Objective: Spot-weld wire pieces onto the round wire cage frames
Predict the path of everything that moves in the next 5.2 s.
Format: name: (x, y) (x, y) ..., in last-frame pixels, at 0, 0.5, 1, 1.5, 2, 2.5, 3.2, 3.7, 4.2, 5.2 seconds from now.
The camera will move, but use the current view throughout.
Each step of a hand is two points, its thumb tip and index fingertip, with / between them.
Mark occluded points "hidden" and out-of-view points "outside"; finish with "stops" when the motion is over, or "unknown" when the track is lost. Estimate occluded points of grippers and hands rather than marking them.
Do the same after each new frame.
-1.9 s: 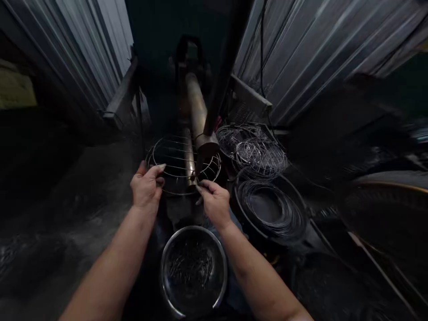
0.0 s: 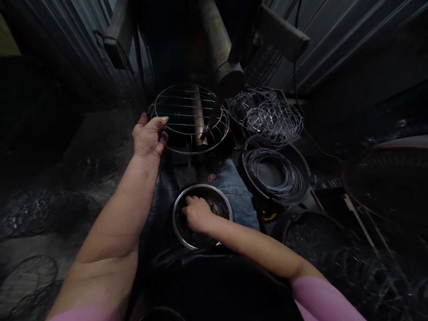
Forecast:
short wire piece: hidden (203, 171) (210, 140) (208, 141) (202, 144) (203, 138) (204, 135) (205, 140) hidden hidden
left hand: (165, 118)/(149, 110) (166, 120)/(150, 115) (170, 120)/(154, 115) (174, 122)/(157, 116) (173, 121)/(155, 112) (173, 120)/(155, 114) (173, 117)/(156, 115) (174, 117)/(156, 115) (164, 104)/(155, 104) (167, 129)/(150, 127)
right hand: (187, 215)/(185, 216) (203, 183)/(196, 182) (213, 141)/(209, 139) (211, 142)/(209, 143) (205, 145)/(203, 145) (206, 138)/(204, 139) (206, 134)/(204, 136) (206, 141)/(204, 140) (212, 158)/(210, 149) (207, 174)/(199, 173)

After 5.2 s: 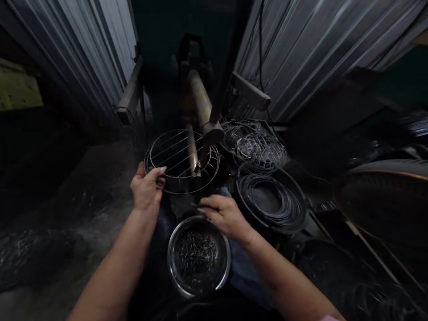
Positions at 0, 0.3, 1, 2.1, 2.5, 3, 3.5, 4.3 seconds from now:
short wire piece: (196, 206) (198, 177) (197, 175) (200, 175) hidden hidden hidden hidden
short wire piece: hidden hidden hidden hidden hidden (201, 235) (227, 211) (200, 175)
left hand: (165, 168)/(150, 167) (169, 168)/(155, 167) (168, 164)/(151, 157) (172, 160)/(157, 158) (168, 154)/(154, 149) (166, 157)/(152, 153) (171, 165)/(157, 165) (171, 164)/(155, 159)
right hand: (203, 208)/(195, 207) (202, 180)/(196, 178) (199, 177)/(198, 176) (202, 174)/(200, 175) (191, 240)/(188, 238) (202, 236)/(197, 237) (231, 213)/(223, 209) (202, 177)/(202, 178)

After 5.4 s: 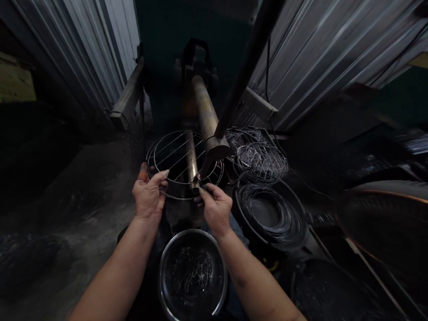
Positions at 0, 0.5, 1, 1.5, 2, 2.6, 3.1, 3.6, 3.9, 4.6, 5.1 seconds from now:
round wire cage frame: (185, 165) (186, 166) (188, 167) (179, 172) (188, 174) (186, 172) (183, 166) (186, 166) (186, 169) stops
short wire piece: hidden hidden hidden (203, 249) (237, 252) (201, 191) (197, 189) (199, 185) (201, 187) hidden hidden
left hand: (168, 172)/(154, 166) (170, 170)/(154, 168) (166, 157)/(155, 152) (161, 177)/(144, 176) (171, 180)/(154, 183) (172, 179)/(156, 177) (169, 174)/(152, 169) (170, 170)/(153, 170) (171, 170)/(153, 168) (165, 171)/(151, 168) (162, 167)/(150, 168)
right hand: (200, 188)/(199, 188) (200, 185)/(199, 186) (182, 273)/(180, 268) (212, 252)/(202, 253) (247, 257)/(240, 260) (203, 194)/(198, 191) (199, 193)/(198, 192) (200, 186)/(199, 186) (201, 185)/(199, 186) (192, 278)/(188, 277) (177, 275)/(176, 271)

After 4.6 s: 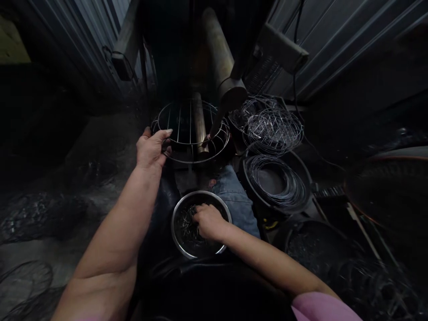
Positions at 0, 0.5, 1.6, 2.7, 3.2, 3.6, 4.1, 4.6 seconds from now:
short wire piece: hidden hidden (247, 211) (205, 152) (206, 146) (206, 145) (206, 150) (205, 150)
left hand: (171, 130)/(157, 129) (168, 127)/(156, 128) (172, 136)/(158, 136) (174, 134)/(162, 132) (174, 127)/(162, 128) (175, 126)/(160, 125) (174, 126)/(158, 122) (172, 115)/(162, 109)
right hand: (199, 226)/(195, 226) (186, 224)/(185, 222) (249, 213)/(245, 207) (209, 152)/(207, 151) (208, 147)/(207, 147) (209, 146)/(206, 146) (210, 153)/(207, 151) (209, 153)/(207, 152)

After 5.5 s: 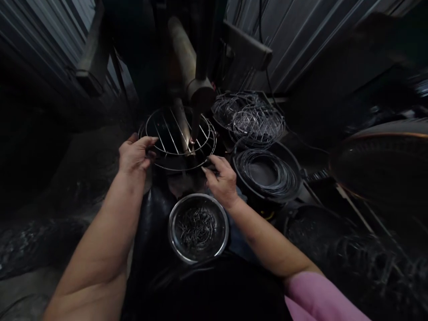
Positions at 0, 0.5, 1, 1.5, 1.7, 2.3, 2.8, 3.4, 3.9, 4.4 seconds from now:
round wire cage frame: (178, 139) (175, 144) (173, 140) (176, 143) (175, 144) (176, 140) (174, 143) (174, 144) (165, 142) (178, 141)
left hand: (155, 141)/(140, 139) (156, 155)/(141, 156) (157, 154)/(142, 155) (160, 156)/(143, 156) (158, 157)/(142, 158) (159, 155)/(142, 154) (158, 156)/(140, 156) (160, 157)/(142, 156) (150, 156)/(133, 160) (162, 154)/(144, 153)
right hand: (206, 171)/(201, 163) (195, 224)/(193, 224) (210, 215)/(204, 216) (189, 220)/(188, 221) (190, 224)/(184, 221) (205, 218)/(198, 216) (197, 221)/(194, 220) (194, 217)/(193, 217) (198, 220)/(193, 219) (214, 222)/(207, 223)

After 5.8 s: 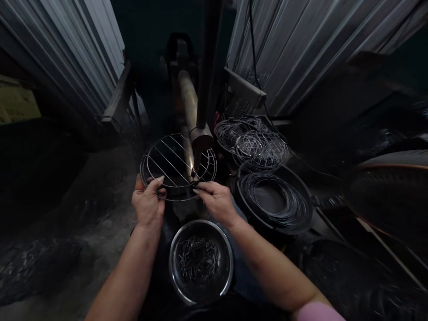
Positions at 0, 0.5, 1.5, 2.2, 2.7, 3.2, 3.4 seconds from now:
short wire piece: (193, 188) (196, 187) (195, 177) hidden hidden hidden hidden
left hand: (164, 179)/(149, 177) (165, 180)/(150, 176) (164, 168)/(151, 167) (162, 164)/(149, 160) (163, 162)/(151, 159) (161, 163)/(148, 160) (161, 163)/(147, 160)
right hand: (197, 191)/(193, 192) (197, 188)/(194, 187) (197, 179)/(196, 180) (201, 196)/(198, 191) (191, 255)/(191, 256) (197, 254)/(194, 253) (201, 257)/(197, 255)

